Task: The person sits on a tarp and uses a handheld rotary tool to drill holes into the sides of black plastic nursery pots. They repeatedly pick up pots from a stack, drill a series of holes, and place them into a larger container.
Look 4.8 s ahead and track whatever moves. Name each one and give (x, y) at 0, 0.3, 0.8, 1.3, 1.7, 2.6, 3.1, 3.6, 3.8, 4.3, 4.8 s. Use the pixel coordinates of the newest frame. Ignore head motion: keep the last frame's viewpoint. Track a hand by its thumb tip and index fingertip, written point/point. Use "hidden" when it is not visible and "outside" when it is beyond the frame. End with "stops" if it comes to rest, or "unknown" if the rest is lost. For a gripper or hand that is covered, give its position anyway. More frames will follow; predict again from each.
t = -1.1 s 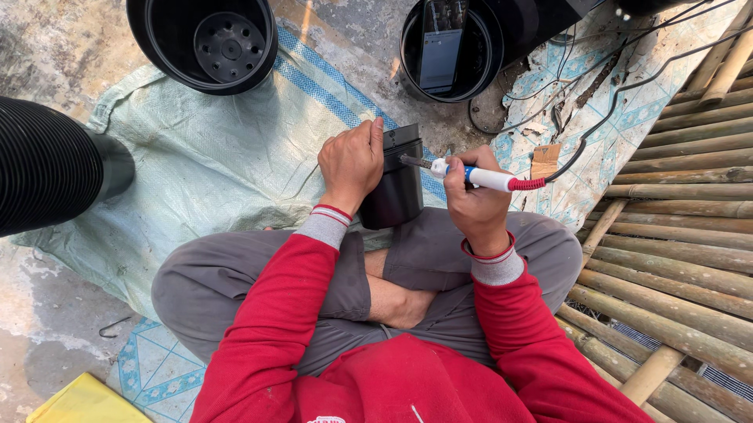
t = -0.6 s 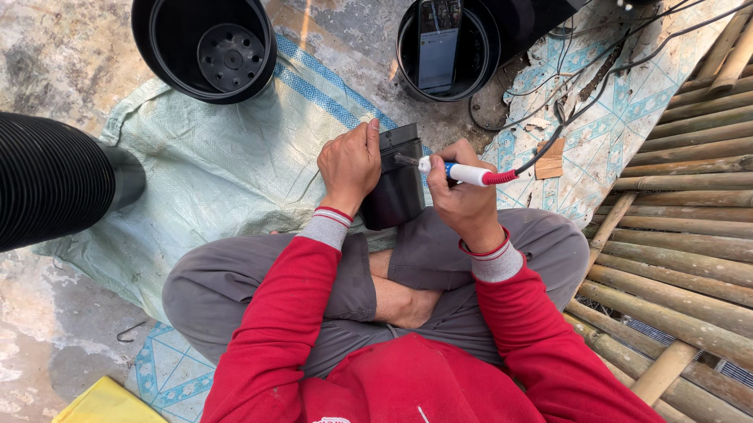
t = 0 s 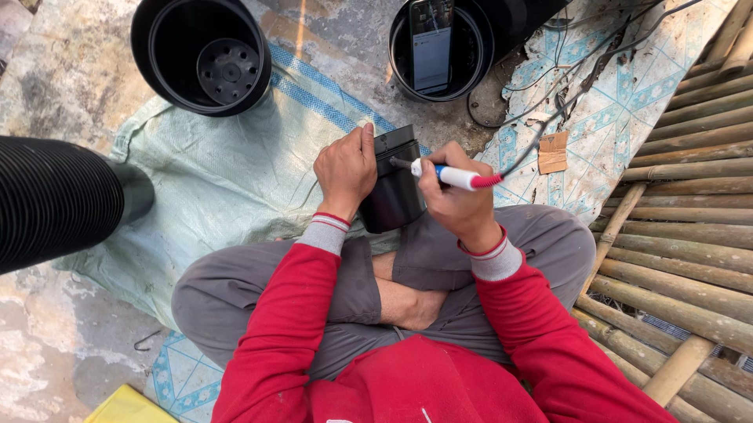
nested black plastic nursery pots: (391, 182) (394, 186) (414, 212) (416, 206) (387, 185) (388, 188) (389, 189) (388, 190) (389, 189) (404, 196) (423, 217)
white and blue corded soldering tool: (442, 173) (519, 136) (500, 137) (493, 137) (498, 172) (453, 184) (446, 180) (437, 179) (435, 180) (498, 125) (477, 142)
left hand: (370, 126)/(365, 152) (359, 127)/(358, 151) (335, 158)/(374, 143) (389, 159)/(380, 183) (359, 129)/(358, 158) (367, 128)/(366, 156) (372, 131)/(369, 162) (372, 132)/(369, 162) (374, 132)/(370, 160) (324, 127)/(347, 154) (402, 162)/(397, 179)
right hand: (430, 161)/(437, 167) (531, 131)/(521, 126) (507, 133)/(497, 126) (492, 134)/(491, 126) (484, 158)/(483, 159) (439, 171)/(444, 174) (431, 169)/(436, 174) (423, 170)/(430, 175) (418, 171)/(426, 175) (515, 124)/(496, 116) (488, 132)/(479, 130)

